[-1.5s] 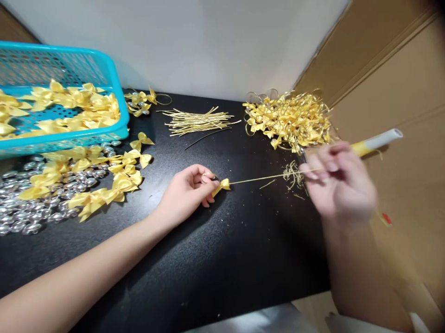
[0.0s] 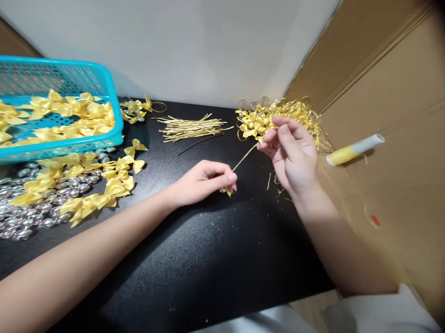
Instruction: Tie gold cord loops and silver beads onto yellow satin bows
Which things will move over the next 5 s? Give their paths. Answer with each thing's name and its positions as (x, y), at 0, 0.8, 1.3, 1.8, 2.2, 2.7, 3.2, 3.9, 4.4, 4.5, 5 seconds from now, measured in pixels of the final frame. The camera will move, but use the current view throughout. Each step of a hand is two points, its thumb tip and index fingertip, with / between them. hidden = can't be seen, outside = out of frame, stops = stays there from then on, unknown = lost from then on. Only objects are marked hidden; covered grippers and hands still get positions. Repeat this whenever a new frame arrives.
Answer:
yellow satin bow with gold cord and silver bead: (227, 190) (218, 204) (220, 190) (216, 198) (223, 188) stops
left hand: (242, 181)/(234, 192) (236, 188)/(237, 195) (228, 176)/(230, 183) (233, 185)/(238, 191) (231, 188)/(234, 195) (220, 176)/(223, 181) (231, 173)/(231, 173) (237, 176)/(237, 180) (235, 184)/(236, 184) (236, 186)/(237, 187) (235, 175)/(239, 169)
right hand: (277, 123)/(269, 125) (233, 172)/(227, 170) (234, 173)/(228, 174) (230, 175)/(222, 172) (234, 183)/(230, 186) (239, 178)/(236, 181) (231, 166)/(227, 170) (239, 167)/(238, 172) (244, 166)/(244, 170) stops

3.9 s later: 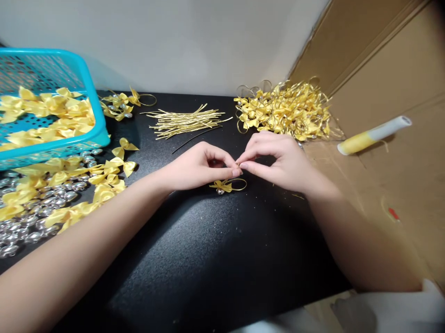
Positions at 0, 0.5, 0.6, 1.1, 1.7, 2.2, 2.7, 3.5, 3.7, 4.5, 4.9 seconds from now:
left hand: (239, 175)/(239, 179) (237, 183)/(239, 183) (239, 186)/(240, 186) (236, 174)/(241, 166) (236, 182)/(238, 164) (231, 187)/(232, 173) (228, 183)/(224, 170) (224, 176)/(224, 172) (226, 178)/(225, 172) (225, 179)/(226, 180) (223, 181)/(225, 184)
right hand: (240, 165)/(239, 170) (247, 163)/(246, 167) (248, 160)/(248, 164) (248, 160)/(248, 163) (251, 155)/(251, 159) (256, 149)/(258, 153) (258, 159)/(259, 161) (231, 176)/(230, 178) (231, 176)/(231, 179) (236, 176)/(234, 179) (238, 174)/(236, 179)

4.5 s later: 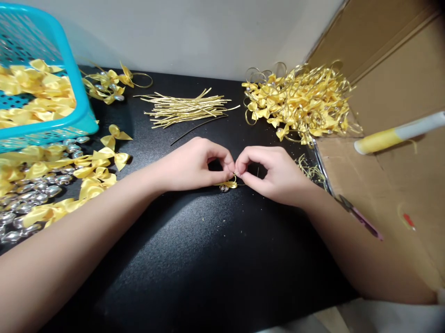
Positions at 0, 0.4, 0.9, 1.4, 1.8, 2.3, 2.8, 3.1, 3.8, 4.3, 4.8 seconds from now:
yellow satin bow with gold cord and silver bead: (227, 185) (228, 185) (224, 184) (224, 183) (228, 187) (230, 191) (224, 173) (224, 173) (216, 183) (211, 198) (217, 206)
left hand: (231, 177)/(231, 177) (229, 178)/(230, 182) (233, 175)/(234, 167) (230, 170)/(228, 165) (225, 183)/(223, 184) (227, 191)/(226, 195) (224, 173)/(221, 175) (222, 168)/(219, 170) (233, 174)/(242, 159) (222, 177)/(225, 175) (248, 247)/(252, 244)
right hand: (243, 174)/(241, 178) (246, 172)/(244, 177) (247, 172)/(245, 177) (248, 169)/(247, 174) (247, 167)/(247, 168) (247, 169)/(247, 171) (251, 173)/(252, 174) (244, 178)/(240, 176) (239, 179)/(229, 176) (240, 180)/(235, 181) (235, 181)/(233, 183)

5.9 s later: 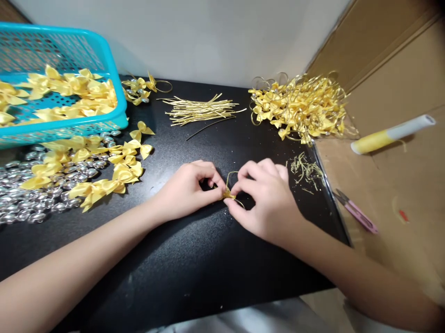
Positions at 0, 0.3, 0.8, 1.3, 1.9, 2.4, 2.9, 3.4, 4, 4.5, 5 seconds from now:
left hand: (225, 190)/(222, 195) (224, 192)/(221, 197) (226, 191)/(225, 196) (228, 192)/(226, 198) (232, 194)/(229, 201) (232, 193)/(229, 196) (233, 194)/(229, 198) (234, 196)/(237, 194) (233, 193)/(228, 196) (232, 193)/(233, 198) (235, 193)/(235, 199)
right hand: (230, 192)/(236, 197) (229, 192)/(229, 197) (232, 193)/(234, 195) (243, 192)/(242, 196) (248, 189)/(244, 192) (236, 190)/(235, 191) (248, 187)/(248, 190) (250, 187)/(251, 192) (244, 196)/(241, 197) (247, 192)/(245, 197) (246, 195)/(245, 199)

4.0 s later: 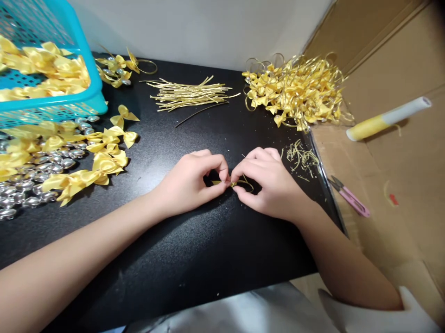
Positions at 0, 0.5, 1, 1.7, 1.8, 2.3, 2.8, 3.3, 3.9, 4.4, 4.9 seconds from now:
left hand: (227, 182)/(222, 185) (226, 182)/(227, 187) (229, 182)/(230, 187) (228, 180)/(231, 181) (229, 180)/(230, 183) (232, 181)/(228, 180) (228, 183)/(226, 187) (234, 181)/(232, 184) (233, 185)/(231, 188) (236, 180)/(236, 174) (230, 178)/(229, 169)

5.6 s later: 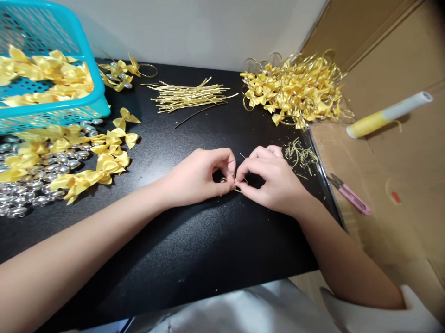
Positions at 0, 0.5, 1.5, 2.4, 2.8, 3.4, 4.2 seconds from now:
left hand: (232, 185)/(233, 180) (230, 184)/(232, 181) (227, 184)/(225, 184) (228, 183)/(225, 185) (226, 184)/(225, 185) (226, 184)/(223, 186) (224, 184)/(222, 183)
right hand: (240, 180)/(242, 185) (241, 180)/(241, 184) (249, 177)/(250, 180) (235, 183)/(236, 187) (237, 183)/(239, 189) (239, 186)/(244, 193) (238, 185)/(245, 192)

